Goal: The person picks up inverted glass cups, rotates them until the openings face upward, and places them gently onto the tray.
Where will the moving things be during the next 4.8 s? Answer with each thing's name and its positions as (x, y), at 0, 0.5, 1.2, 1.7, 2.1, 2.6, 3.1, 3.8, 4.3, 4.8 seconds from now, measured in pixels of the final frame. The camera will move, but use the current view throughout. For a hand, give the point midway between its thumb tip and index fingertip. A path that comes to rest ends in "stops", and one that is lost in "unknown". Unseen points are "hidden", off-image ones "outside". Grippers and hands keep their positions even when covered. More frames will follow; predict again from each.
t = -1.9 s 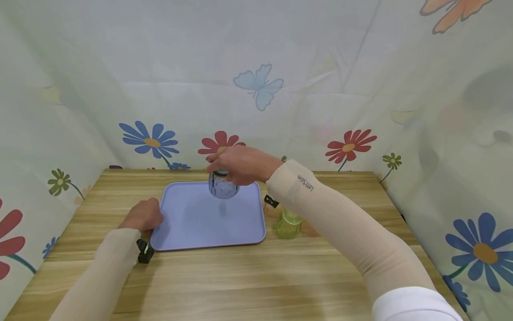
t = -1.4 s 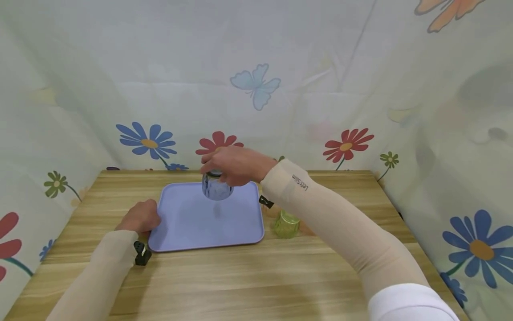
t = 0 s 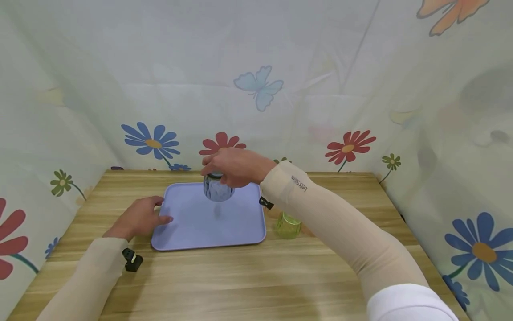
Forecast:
dark smoky gray glass cup: (218, 187) (218, 187) (217, 188) (215, 188) (212, 190) (211, 188) (211, 187) (207, 183) (208, 179) (210, 176)
left hand: (166, 208) (177, 203) (191, 198) (201, 193) (207, 191) (209, 190) (212, 187) (207, 184) (203, 182) (203, 180)
right hand: (207, 181) (208, 182) (208, 182) (206, 183) (203, 183) (204, 182) (205, 179) (205, 177) (211, 173) (217, 172)

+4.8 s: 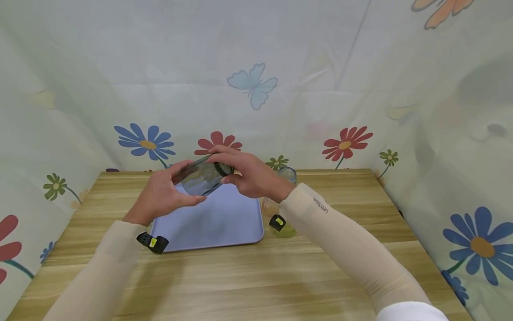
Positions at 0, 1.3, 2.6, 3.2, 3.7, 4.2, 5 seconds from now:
dark smoky gray glass cup: (204, 177) (210, 183) (215, 175) (217, 183) (211, 181) (207, 182) (193, 178)
left hand: (198, 181) (208, 182) (204, 166) (212, 174) (206, 174) (203, 175) (190, 172)
right hand: (212, 172) (209, 183) (215, 176) (217, 179) (213, 171) (210, 173) (198, 170)

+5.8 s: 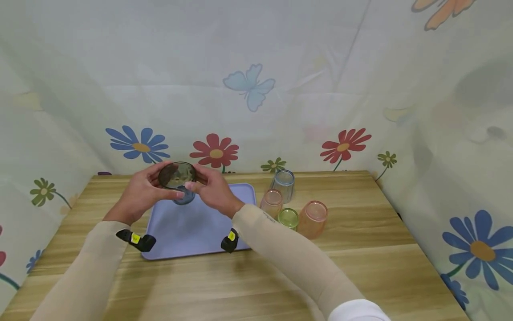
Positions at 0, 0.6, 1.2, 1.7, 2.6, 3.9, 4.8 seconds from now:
dark smoky gray glass cup: (180, 182) (175, 181) (172, 182) (171, 184) (170, 188) stops
left hand: (177, 175) (172, 174) (170, 176) (169, 179) (170, 184) (168, 183) (172, 184)
right hand: (184, 174) (180, 173) (176, 174) (176, 177) (176, 181) (177, 179) (179, 185)

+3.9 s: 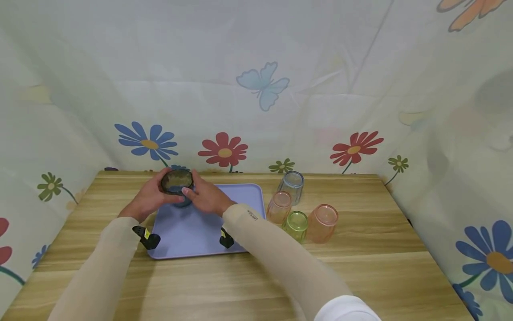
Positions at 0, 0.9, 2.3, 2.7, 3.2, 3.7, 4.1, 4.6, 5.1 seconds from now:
left hand: (175, 181) (179, 183) (194, 193) unknown
right hand: (185, 178) (187, 184) (206, 194) unknown

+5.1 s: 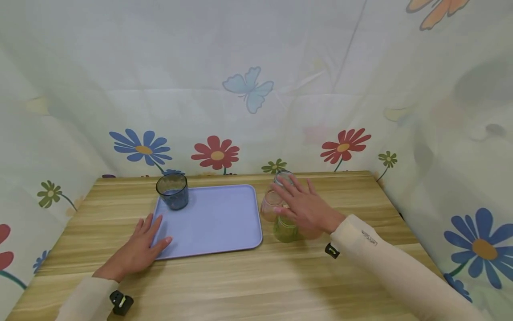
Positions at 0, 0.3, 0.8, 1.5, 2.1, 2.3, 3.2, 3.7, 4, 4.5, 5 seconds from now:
left hand: (166, 225) (164, 226) (160, 228) (150, 229) stops

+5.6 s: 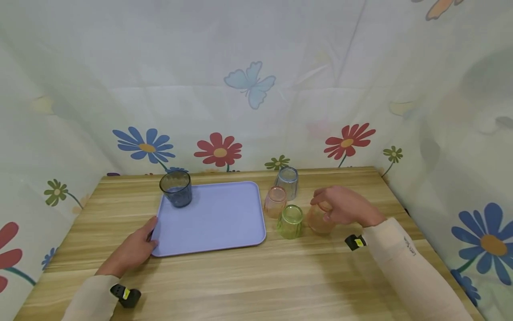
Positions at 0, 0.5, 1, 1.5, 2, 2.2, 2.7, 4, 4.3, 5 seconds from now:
large orange glass cup: (321, 215) (323, 215) (325, 213) (325, 212) (326, 209) (326, 208) (326, 207) (319, 199) (315, 198) (308, 196)
right hand: (312, 210) (314, 208) (316, 206) (317, 205) (317, 202) (317, 201) (317, 199) (310, 194) (305, 193) (297, 192)

